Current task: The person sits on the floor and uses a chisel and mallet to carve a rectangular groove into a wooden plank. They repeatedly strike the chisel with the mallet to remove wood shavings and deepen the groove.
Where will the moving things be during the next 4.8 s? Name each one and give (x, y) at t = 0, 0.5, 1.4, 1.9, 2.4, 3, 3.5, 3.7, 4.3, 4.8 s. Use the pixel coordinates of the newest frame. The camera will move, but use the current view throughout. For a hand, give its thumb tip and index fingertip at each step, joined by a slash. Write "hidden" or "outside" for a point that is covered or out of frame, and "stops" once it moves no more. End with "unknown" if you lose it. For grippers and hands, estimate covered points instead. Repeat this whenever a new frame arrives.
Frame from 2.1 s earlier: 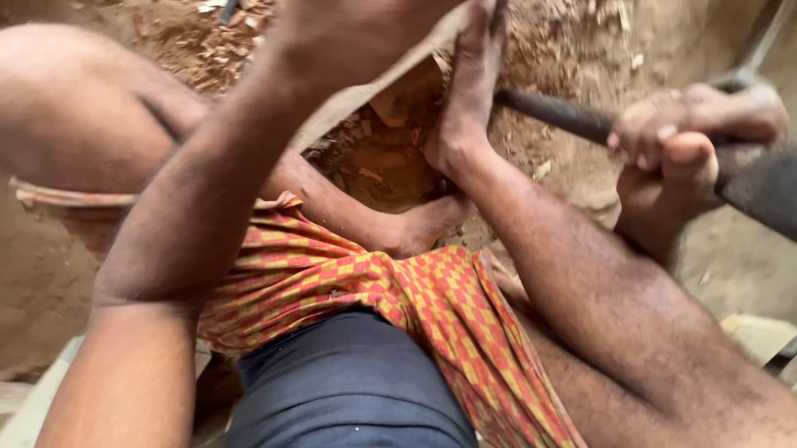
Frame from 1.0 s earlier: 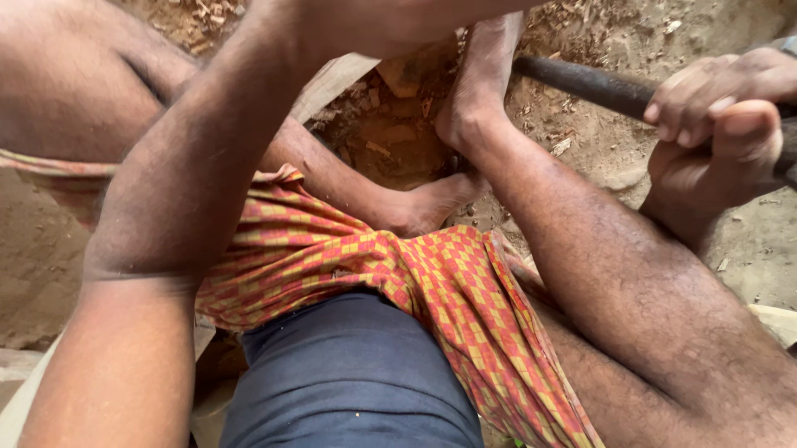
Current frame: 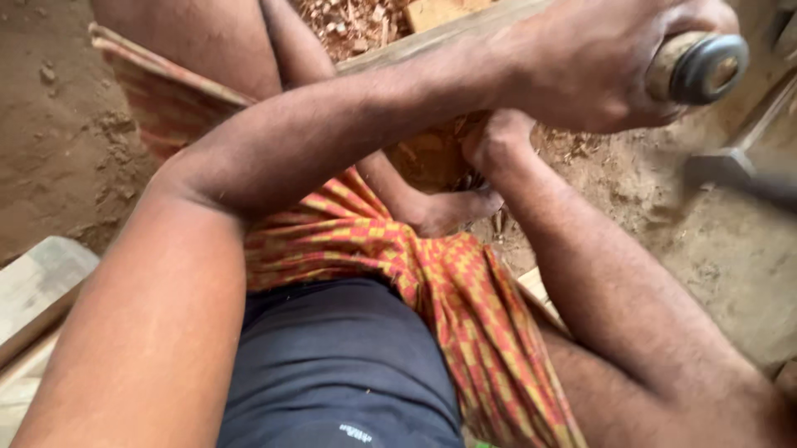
steel adze with dark wooden handle (mallet): (762, 187) (756, 237) (793, 224) (738, 223) (707, 240) (689, 219) (685, 198) (665, 227) (640, 258) (642, 218)
wide chisel with orange blade and metal-capped handle: (685, 68) (717, 33) (693, 49) outside outside outside outside stops
long pale wooden plank: (430, 41) (430, 41) (430, 41) (430, 41) (430, 41) (430, 41) (523, 11) (506, 20) (487, 16) (487, 16)
left hand: (671, 108)/(702, 69) (714, 76)/(725, 46) (688, 103)/(687, 62) (531, 17)/(497, 3) outside (456, 25)/outside (391, 90)/(383, 16) (397, 107)/(390, 34) outside outside
right hand: (503, 67)/(499, 81) (512, 60)/(510, 69) (528, 54)/(524, 54) (594, 3)/outside outside/(584, 1) outside (594, 11)/(574, 10) (574, 6)/(565, 3) (535, 40)/(532, 24) outside

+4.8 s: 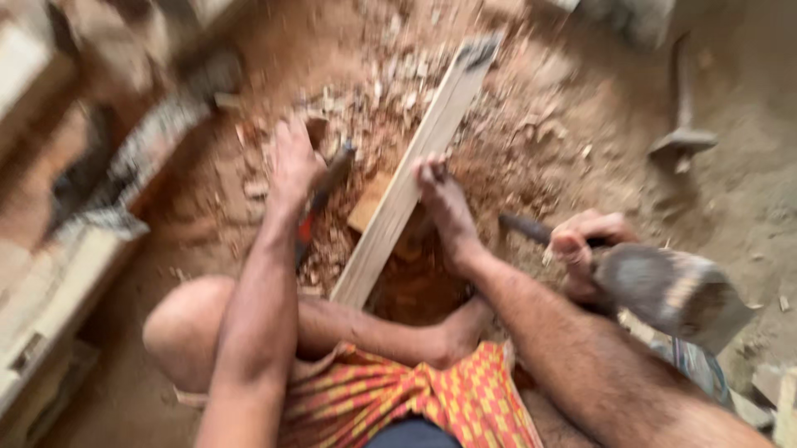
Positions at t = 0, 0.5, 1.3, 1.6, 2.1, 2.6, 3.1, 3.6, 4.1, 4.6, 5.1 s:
steel adze with dark wooden handle (mallet): (604, 261) (630, 263) (645, 268) (648, 265) (643, 258) (623, 252) (597, 246) (609, 254) (629, 263) (627, 263) (587, 241)
narrow chisel with plain wooden handle: (311, 139) (350, 169) (451, 204) (451, 191) (467, 198) (444, 202) (440, 191) (448, 196) (426, 184) (434, 181) (433, 176)
left hand: (312, 147)/(302, 111) (338, 125)/(347, 139) (483, 226)/(466, 184) (475, 207)/(464, 179) (485, 210)/(473, 184) (465, 220)/(448, 207) (451, 220)/(442, 208) (455, 235)/(457, 208) (468, 197)/(438, 190) (475, 201)/(450, 183) (468, 191)/(441, 192)
right hand: (427, 160)/(417, 156) (429, 180)/(434, 168) (446, 202)/(428, 204) (444, 211)/(430, 210) (431, 216)/(430, 212) (423, 217)/(428, 211) (553, 231)/(572, 220) (550, 211)/(557, 223) (432, 200)/(430, 193) (427, 202)/(424, 195) (420, 216)/(419, 207)

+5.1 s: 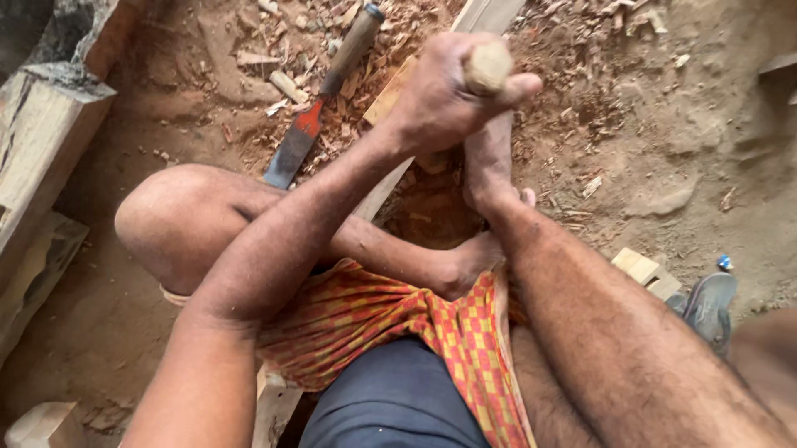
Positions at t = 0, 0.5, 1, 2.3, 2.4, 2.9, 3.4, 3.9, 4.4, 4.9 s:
steel adze with dark wooden handle (mallet): (662, 181) (616, 142) (665, 147) (657, 167) (677, 170) (708, 189) (699, 182) (696, 177) (700, 168) (686, 135)
narrow chisel with plain wooden handle: (484, 70) (430, 183) hidden hidden (378, 45) (430, 91) (438, 67) (443, 68) (472, 87) (455, 70)
left hand: (530, 95)/(492, 94) (480, 175)/(464, 165) (543, 41)/(509, 46) (413, 86)/(398, 57) (403, 68)/(385, 38) (485, 96)/(446, 86) (498, 77)/(475, 68) (496, 78)/(480, 76) (500, 96)/(483, 94) (498, 84)/(489, 88)
right hand: (454, 122)/(453, 111) (548, 147)/(563, 122) (598, 115)/(638, 116) (482, 84)/(457, 68) (482, 81)/(459, 72) (469, 95)/(447, 86) (465, 101)/(452, 103) (468, 102)/(461, 112) (466, 112)/(464, 131) (715, 114)/(685, 133)

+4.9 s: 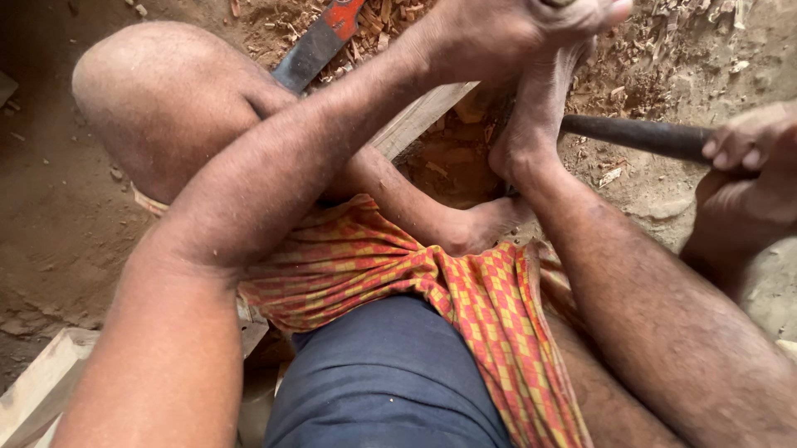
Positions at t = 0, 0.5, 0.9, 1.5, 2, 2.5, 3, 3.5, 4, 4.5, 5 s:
steel adze with dark wooden handle (mallet): (741, 149) (689, 79) outside outside outside (750, 188) (643, 137) (620, 108) (693, 186) (654, 202) (632, 220)
narrow chisel with plain wooden handle: (557, 5) (534, 45) (575, 25) (587, 101) (565, 5) (567, 44) (540, 84) (538, 81) (537, 79) (493, 61) (473, 113)
left hand: (606, 36)/(585, 40) (587, 73)/(600, 8) (599, 80)/(597, 35) (637, 108)/(617, 83) (625, 61)/(585, 44) (616, 85)/(584, 55) (582, 103)/(607, 66) (575, 94)/(612, 58) (571, 106)/(548, 86) (541, 82)/(517, 89) (528, 124)/(515, 89)
right hand: (780, 134)/(740, 147) (603, 129)/(636, 119) (486, 81)/(514, 59) (796, 119)/outside (779, 106)/(773, 110) (529, 70)/(519, 70) (532, 63)/(515, 49) (539, 72)/(524, 49) (538, 44)/(552, 2) outside (512, 60)/outside

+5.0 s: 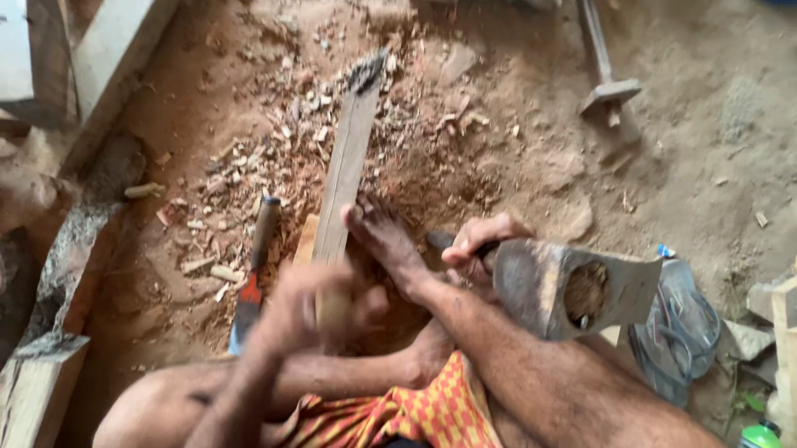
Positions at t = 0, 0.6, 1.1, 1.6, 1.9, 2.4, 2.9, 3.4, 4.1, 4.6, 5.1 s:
steel adze with dark wooden handle (mallet): (529, 274) (533, 243) (542, 248) (540, 249) (538, 244) (552, 216) (397, 215) (491, 178) (414, 214) (514, 249) (522, 264)
narrow chisel with plain wooden handle: (331, 311) (315, 253) (300, 238) (342, 235) (346, 232) (365, 228) (340, 235) (358, 203) (327, 337) (362, 183) (334, 240)
left hand: (371, 291)/(350, 278) (340, 264)/(319, 198) (290, 214)/(282, 192) (389, 241)/(362, 233) (393, 239)/(364, 228) (394, 227)/(371, 217) (380, 229)/(372, 219) (390, 212)/(373, 210) (373, 238)/(366, 214) (378, 188)/(373, 189) (370, 173)/(364, 183)
right hand: (370, 237)/(345, 208) (355, 214)/(353, 215) (358, 216)/(341, 222) (340, 222)/(341, 222) (343, 223)/(345, 220) (366, 225)/(370, 211) (389, 244)/(389, 162) (404, 225)/(406, 163) (430, 241)/(436, 171) (397, 238)/(414, 192) (426, 222)/(452, 189)

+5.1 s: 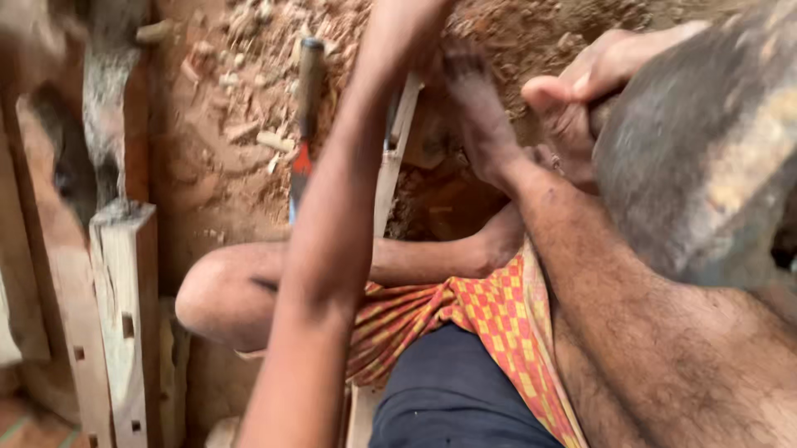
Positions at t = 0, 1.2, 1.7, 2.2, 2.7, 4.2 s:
steel adze with dark wooden handle (mallet): (660, 143) (671, 123) (695, 112) (682, 117) (518, 138) (644, 130)
narrow chisel with plain wooden handle: (398, 100) (371, 126) (341, 131) (370, 135) hidden (394, 120)
left hand: outside/(442, 12) (396, 129)/(366, 56) (403, 129)/(381, 138) (432, 138)/(406, 143) (437, 154)/(434, 140) (418, 144)/(419, 148)
right hand: (526, 76)/(575, 19) (438, 73)/(441, 52) (444, 62)/(448, 36) (611, 105)/(646, 84) (450, 115)/(458, 104) (423, 60)/(416, 64)

